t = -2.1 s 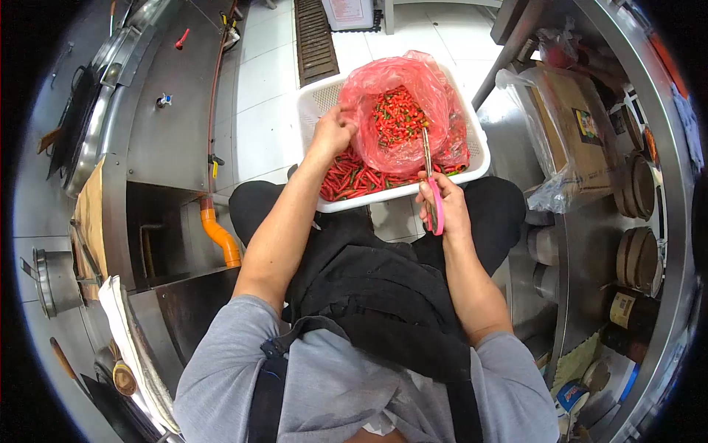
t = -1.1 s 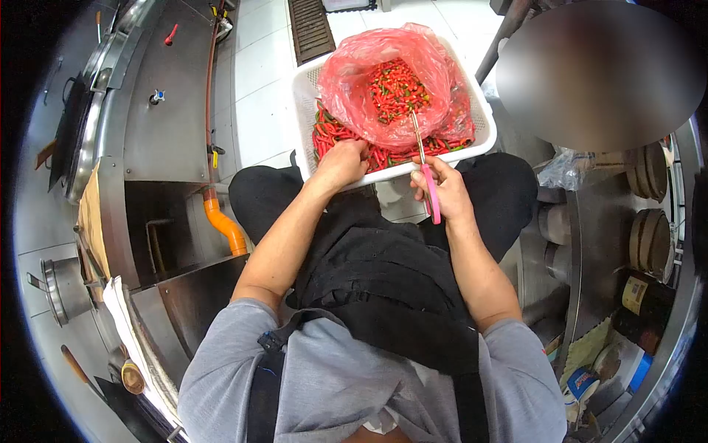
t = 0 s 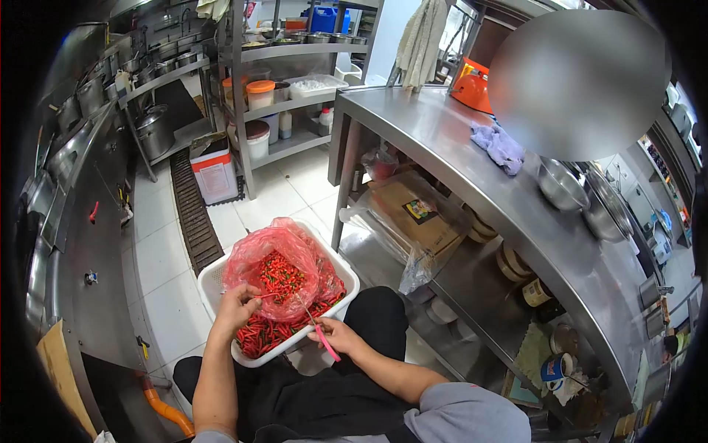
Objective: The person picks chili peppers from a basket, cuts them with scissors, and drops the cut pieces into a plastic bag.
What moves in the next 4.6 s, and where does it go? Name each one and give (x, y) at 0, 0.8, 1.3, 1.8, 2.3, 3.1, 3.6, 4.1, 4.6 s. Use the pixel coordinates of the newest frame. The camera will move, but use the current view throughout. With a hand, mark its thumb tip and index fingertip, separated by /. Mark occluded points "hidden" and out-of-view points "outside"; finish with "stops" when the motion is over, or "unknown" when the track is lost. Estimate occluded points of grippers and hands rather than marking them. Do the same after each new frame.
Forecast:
pink-handled scissors: (319, 330) (306, 312) (334, 322) (291, 312) (294, 317) (296, 318) (294, 315) (321, 315) (351, 310)
red chili pepper: (263, 296) (256, 275) (262, 279) (264, 286) (268, 291) (272, 291) (271, 290) hidden hidden
left hand: (259, 301)/(259, 295) (252, 281)/(250, 277) (260, 281)/(259, 277) (260, 288)/(259, 285) (266, 296)/(266, 292) (271, 295)/(269, 292) (269, 295)/(269, 289) (289, 379)/(299, 361) (253, 335)/(253, 326)
right hand: (309, 335)/(308, 325) (295, 317)/(299, 298) (327, 325)/(329, 327) (282, 315)/(283, 310) (288, 320)/(290, 322) (289, 322)/(291, 319) (285, 317)/(288, 319) (313, 320)/(314, 315) (342, 317)/(342, 310)

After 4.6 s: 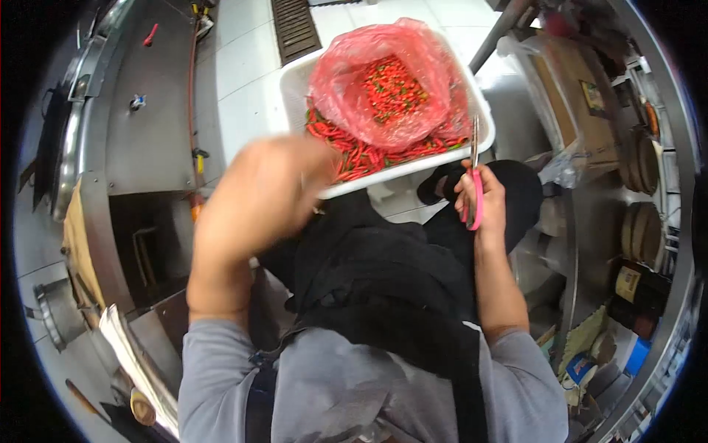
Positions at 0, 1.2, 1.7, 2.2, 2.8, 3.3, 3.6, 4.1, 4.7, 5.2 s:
pink-handled scissors: (476, 172) (471, 172) (403, 143) (383, 122) (393, 142) (392, 145) (402, 158) (398, 149) (401, 162) (397, 149)
red chili pepper: hidden (357, 89) (360, 82) (357, 100) (366, 102) (371, 116) (366, 111) (374, 121) (371, 115) (371, 111)
left hand: (324, 176)/(329, 160) (347, 98)/(348, 92) (351, 84)/(350, 82) (353, 105)/(352, 100) (359, 109)/(359, 103) (363, 120)/(366, 114) (359, 114)/(360, 108) (366, 126)/(372, 117) (362, 118)/(363, 111) (365, 118)/(366, 110)
right hand: (462, 176)/(463, 165) (457, 179)/(459, 165) (387, 152)/(394, 140) (363, 132)/(375, 121) (377, 148)/(386, 143) (377, 148)/(385, 152) (389, 162)/(394, 165) (381, 157)/(391, 150) (389, 166)/(394, 165) (384, 155)/(390, 157)

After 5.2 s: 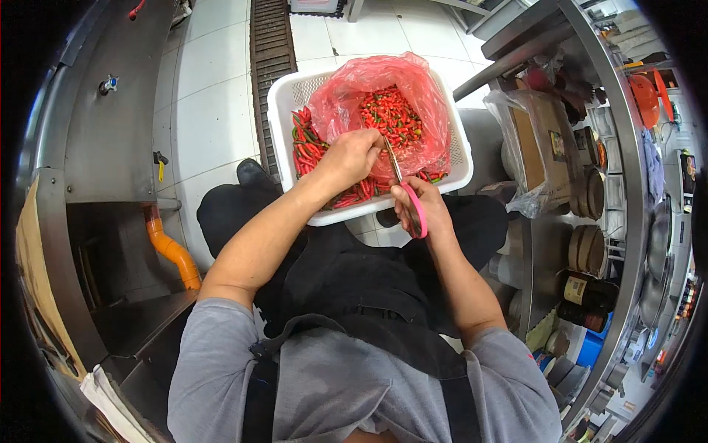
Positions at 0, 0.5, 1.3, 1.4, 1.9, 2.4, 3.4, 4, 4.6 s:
pink-handled scissors: (402, 184) (458, 201) (450, 207) (447, 209) (413, 206) (412, 197) (411, 191) (456, 205) (448, 202)
red chili pepper: hidden hidden hidden (333, 149) (399, 175) (381, 150) (400, 161) hidden hidden
left hand: (375, 151)/(378, 143) (319, 110)/(318, 100) (327, 161)/(322, 158) (332, 152)/(324, 151) (396, 174)/(389, 173) (375, 148)/(372, 148) (399, 161)/(397, 159) (322, 114)/(325, 103) (309, 139)/(310, 132)
right hand: (391, 189)/(391, 190) (446, 207)/(449, 194) (438, 219)/(442, 198) (435, 223)/(437, 201) (406, 214)/(397, 198) (406, 204)/(399, 196) (403, 196)/(396, 190) (448, 210)/(444, 198) (438, 208)/(438, 193)

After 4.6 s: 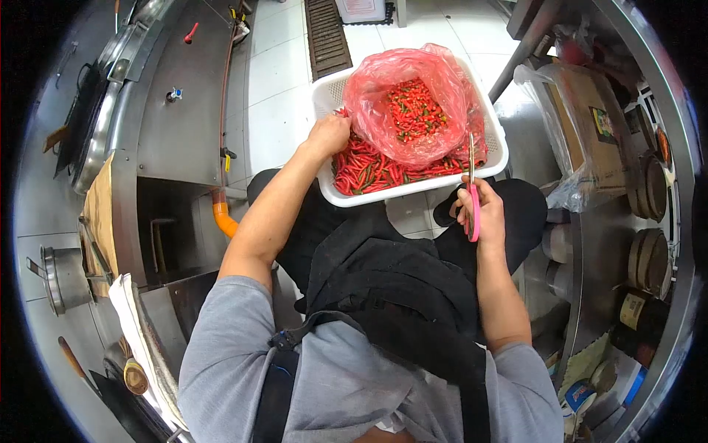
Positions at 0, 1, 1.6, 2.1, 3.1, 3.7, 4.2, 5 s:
pink-handled scissors: (471, 186) (469, 188) (467, 187) (423, 203) (421, 177) (432, 181) (424, 173) (453, 190)
left hand: (342, 131)/(344, 125) (344, 164)/(355, 155) (361, 164)/(354, 159) (389, 144)/(393, 138) (402, 147)/(399, 144) (396, 142)/(395, 140) (407, 146)/(405, 144) (359, 157)/(360, 152)
right hand: (458, 191)/(463, 178) (454, 194)/(460, 181) (453, 194)/(459, 180) (410, 213)/(411, 196) (409, 181)/(410, 176) (419, 187)/(422, 183) (411, 176)/(412, 175) (443, 194)/(442, 188)

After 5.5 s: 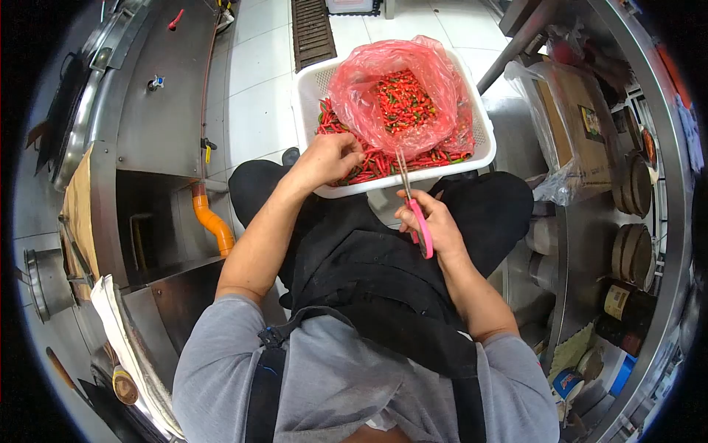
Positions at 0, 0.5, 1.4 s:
pink-handled scissors: (410, 200) (419, 164) (417, 172)
red chili pepper: (363, 156) (390, 135) (395, 134)
left hand: (358, 158)/(354, 155) (384, 139)/(381, 137) (392, 134)/(388, 130)
right hand: (399, 211)/(400, 194) (405, 171)/(407, 166) (406, 178)/(406, 172)

